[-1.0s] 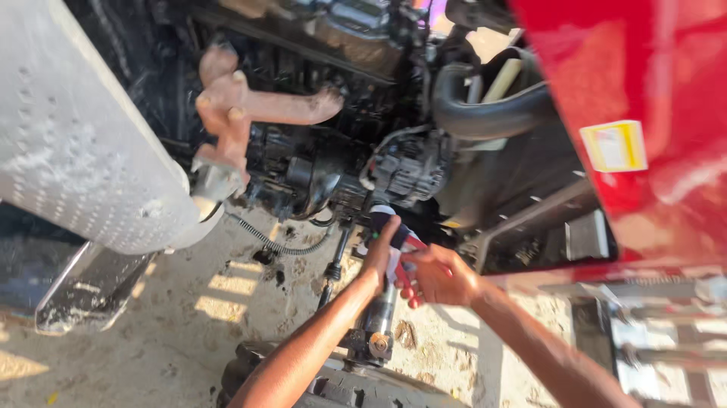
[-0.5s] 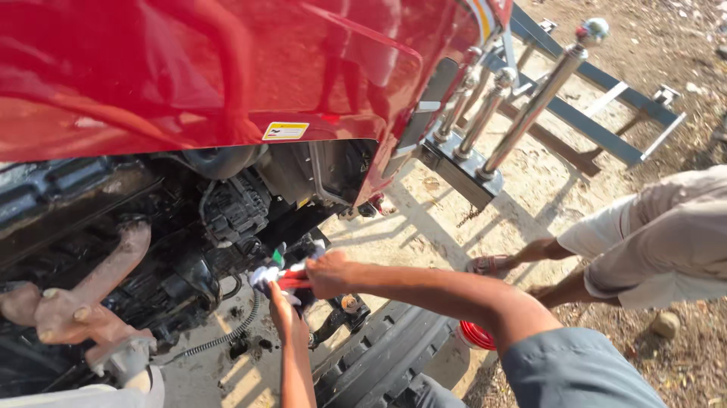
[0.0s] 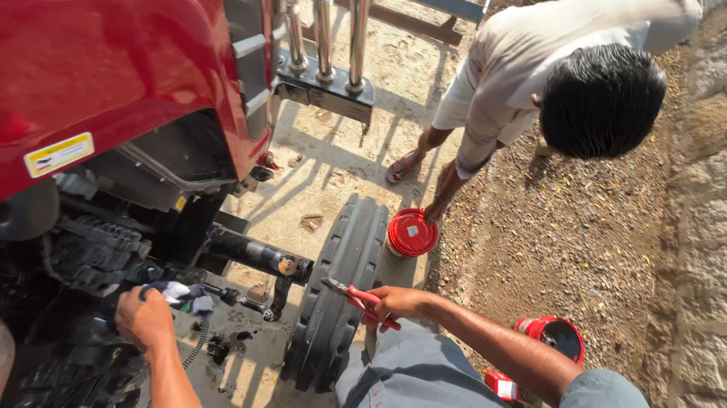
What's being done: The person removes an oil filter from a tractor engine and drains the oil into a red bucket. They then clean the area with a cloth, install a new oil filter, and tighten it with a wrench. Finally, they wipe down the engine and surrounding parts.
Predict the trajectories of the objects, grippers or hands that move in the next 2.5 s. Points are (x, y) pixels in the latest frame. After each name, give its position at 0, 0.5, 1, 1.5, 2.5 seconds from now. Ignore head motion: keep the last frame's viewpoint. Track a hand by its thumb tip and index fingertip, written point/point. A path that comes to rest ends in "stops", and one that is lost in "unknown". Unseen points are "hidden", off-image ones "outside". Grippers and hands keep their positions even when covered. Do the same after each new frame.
red-handled pliers: (357, 297) (432, 299) (379, 269) (233, 340) (340, 302)
black oil filter: (139, 289) (138, 269) (124, 272) (127, 305) (116, 285)
left hand: (151, 291)/(153, 294) (148, 272)/(138, 277) (139, 263)/(143, 281) (145, 300)/(123, 315) (129, 273)/(120, 293)
right hand: (378, 319)/(357, 308) (429, 310)/(426, 298) (387, 289)/(377, 274) (267, 360)/(237, 346) (348, 318)/(334, 303)

